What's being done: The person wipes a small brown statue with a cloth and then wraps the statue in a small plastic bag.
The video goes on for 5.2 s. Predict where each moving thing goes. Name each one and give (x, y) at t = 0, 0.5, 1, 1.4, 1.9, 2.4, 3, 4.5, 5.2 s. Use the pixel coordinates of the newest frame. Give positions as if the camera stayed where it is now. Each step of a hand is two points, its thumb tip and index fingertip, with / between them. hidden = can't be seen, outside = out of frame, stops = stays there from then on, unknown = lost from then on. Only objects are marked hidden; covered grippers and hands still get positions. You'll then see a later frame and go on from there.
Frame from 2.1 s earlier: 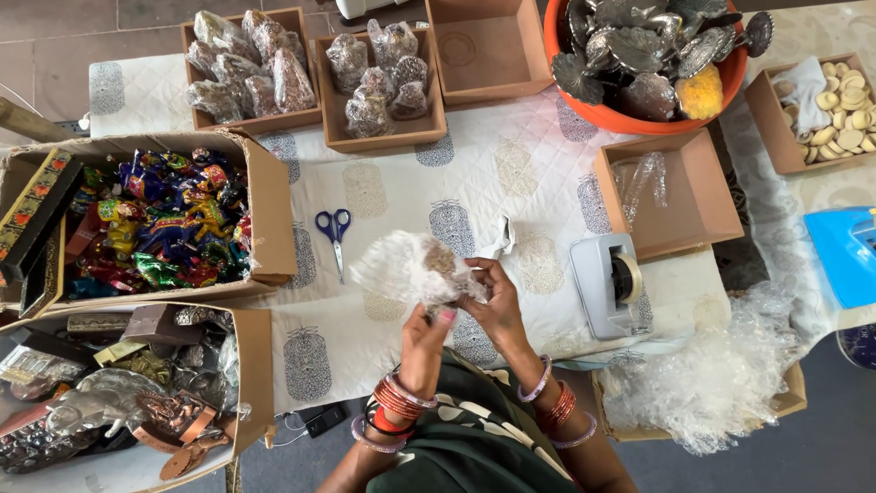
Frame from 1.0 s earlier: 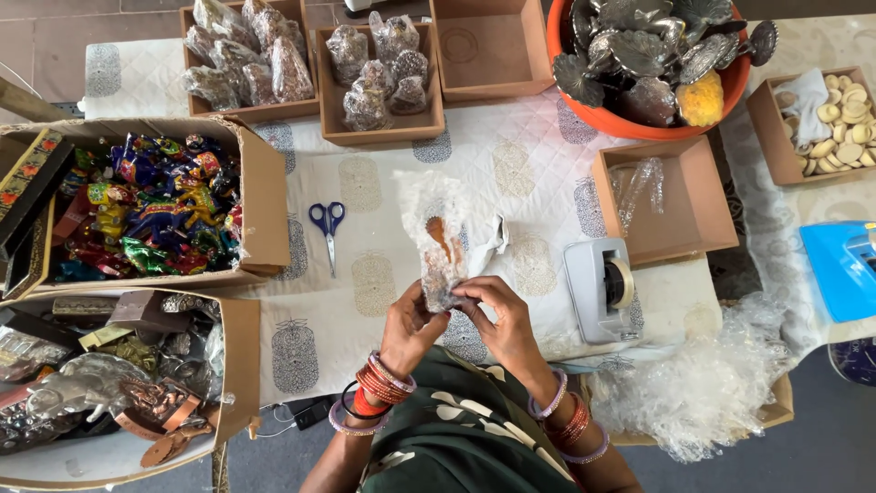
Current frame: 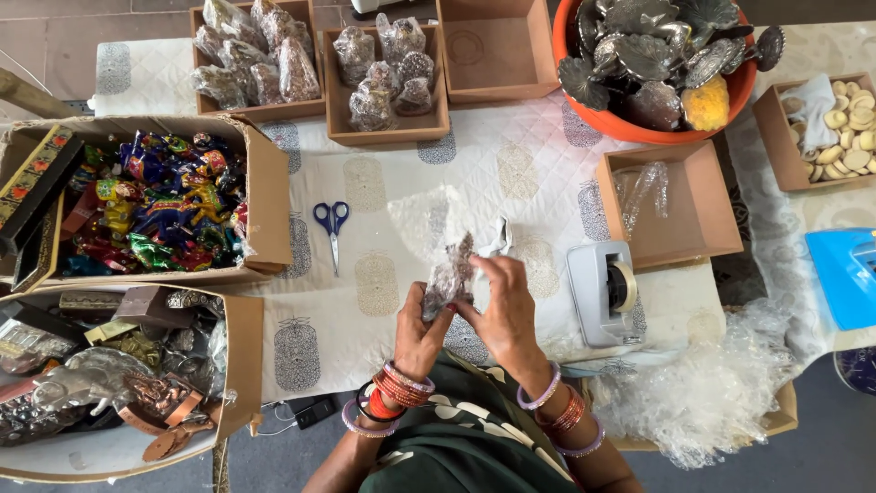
small brown statue: (450, 278) (483, 289) (481, 297) (478, 293) (471, 269) (464, 252) (479, 257) (471, 257) (460, 263)
small clear plastic bag: (441, 257) (485, 264) (493, 276) (479, 286) (471, 263) (466, 248) (479, 254) (472, 254) (460, 259)
left hand: (450, 310)/(439, 298) (464, 320)/(459, 312) (464, 326)/(465, 296) (467, 309)/(468, 271) (460, 297)/(463, 291) (458, 292)/(450, 284) (462, 297)/(457, 267) (463, 298)/(447, 262) (453, 291)/(457, 265)
right hand: (453, 297)/(475, 257) (483, 330)/(508, 224) (492, 278)/(475, 234) (487, 275)/(471, 263) (484, 283)/(468, 272) (462, 298)/(451, 285) (473, 287)/(519, 247) (483, 291)/(477, 280) (513, 313)/(492, 317)

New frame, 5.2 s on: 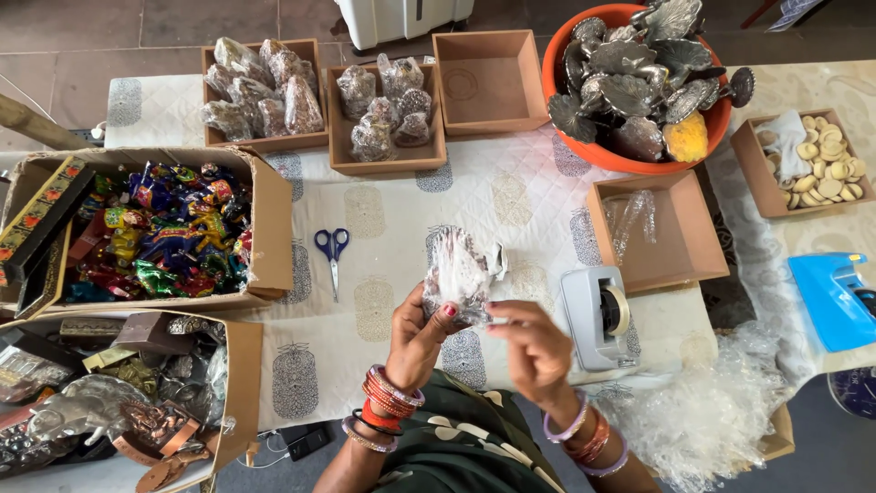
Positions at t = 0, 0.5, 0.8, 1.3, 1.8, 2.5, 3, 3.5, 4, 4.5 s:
right hand: (509, 329)/(489, 333) (480, 306)/(484, 275) (470, 307)/(470, 291) (481, 302)/(482, 292) (590, 226)/(590, 222) (519, 298)/(513, 294) (490, 311)/(486, 303) (487, 297)/(477, 302) (497, 282)/(488, 290) (499, 283)/(490, 288)

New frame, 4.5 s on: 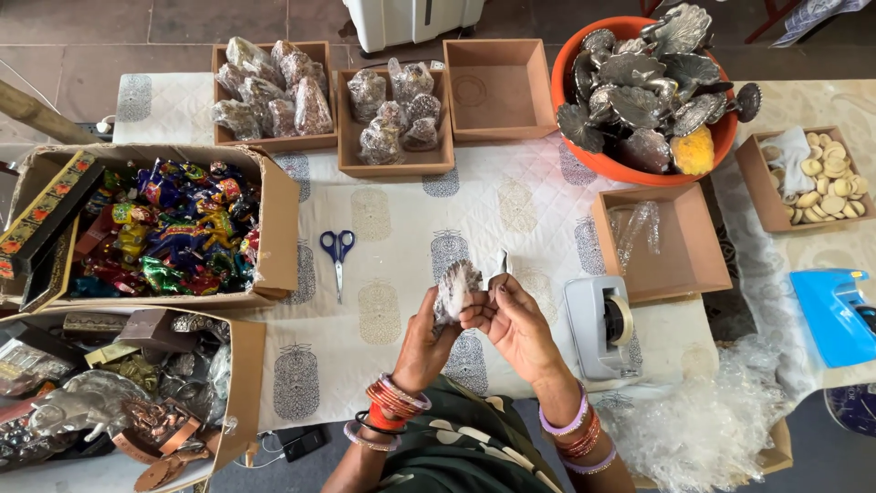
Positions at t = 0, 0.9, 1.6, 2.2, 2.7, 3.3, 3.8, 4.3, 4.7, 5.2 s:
small brown statue: (457, 292) (460, 292) (469, 327) (464, 337) (464, 332) (465, 330) (471, 316) (481, 306) (479, 291) (471, 277)
small clear plastic bag: (457, 289) (460, 289) (470, 325) (464, 335) (466, 330) (466, 328) (472, 314) (481, 303) (479, 288) (473, 274)
left hand: (460, 324)/(450, 285) (467, 313)/(468, 294) (472, 348)/(480, 325) (474, 352)/(482, 328) (471, 350)/(480, 326) (468, 348)/(479, 325) (470, 347)/(477, 316) (485, 341)/(485, 298) (470, 313)/(466, 299) (464, 307)/(458, 297)
right hand: (503, 286)/(494, 291) (513, 288)/(502, 298) (480, 289)/(472, 279) (468, 322)/(466, 311) (486, 333)/(480, 324) (502, 345)/(478, 337) (559, 333)/(538, 337) (486, 306)/(482, 298) (486, 287)/(485, 276) (472, 313)/(469, 295)

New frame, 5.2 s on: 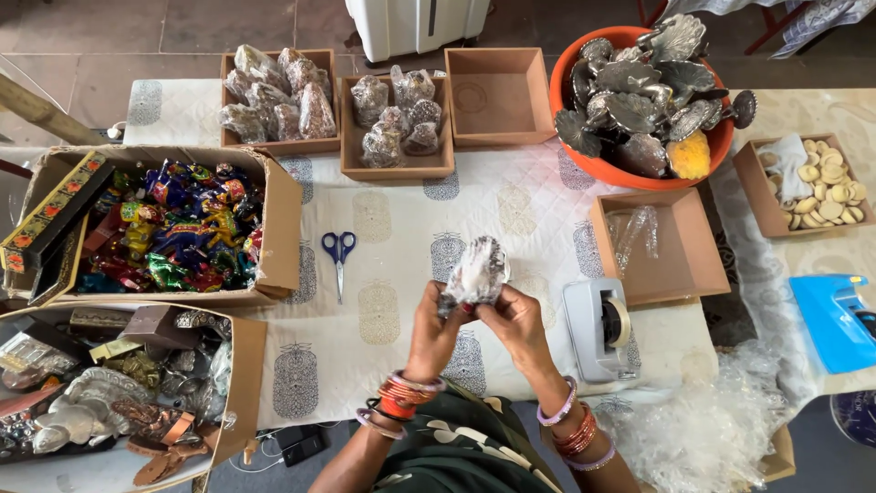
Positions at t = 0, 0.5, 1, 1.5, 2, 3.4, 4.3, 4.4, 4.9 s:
small brown statue: (474, 275) (475, 281) (459, 283) (445, 281) (445, 273) (448, 264) (437, 152) (435, 144) (432, 136)
small clear plastic bag: (475, 273) (475, 280) (459, 282) (445, 280) (445, 270) (448, 261) (437, 150) (435, 142) (432, 135)
left hand: (466, 305)/(460, 295) (456, 304)/(457, 286) (446, 293)/(445, 277) (430, 300)/(444, 285) (444, 301)/(453, 293) (438, 293)/(428, 261) (430, 171)/(419, 159) (425, 164)/(418, 147) (416, 158)/(419, 143)
right hand: (475, 311)/(472, 294) (471, 303)/(467, 289) (456, 311)/(459, 300) (440, 333)/(449, 292) (477, 307)/(491, 273) (457, 295)/(458, 279) (446, 164)/(440, 153) (442, 154)/(437, 138) (451, 148)/(435, 135)

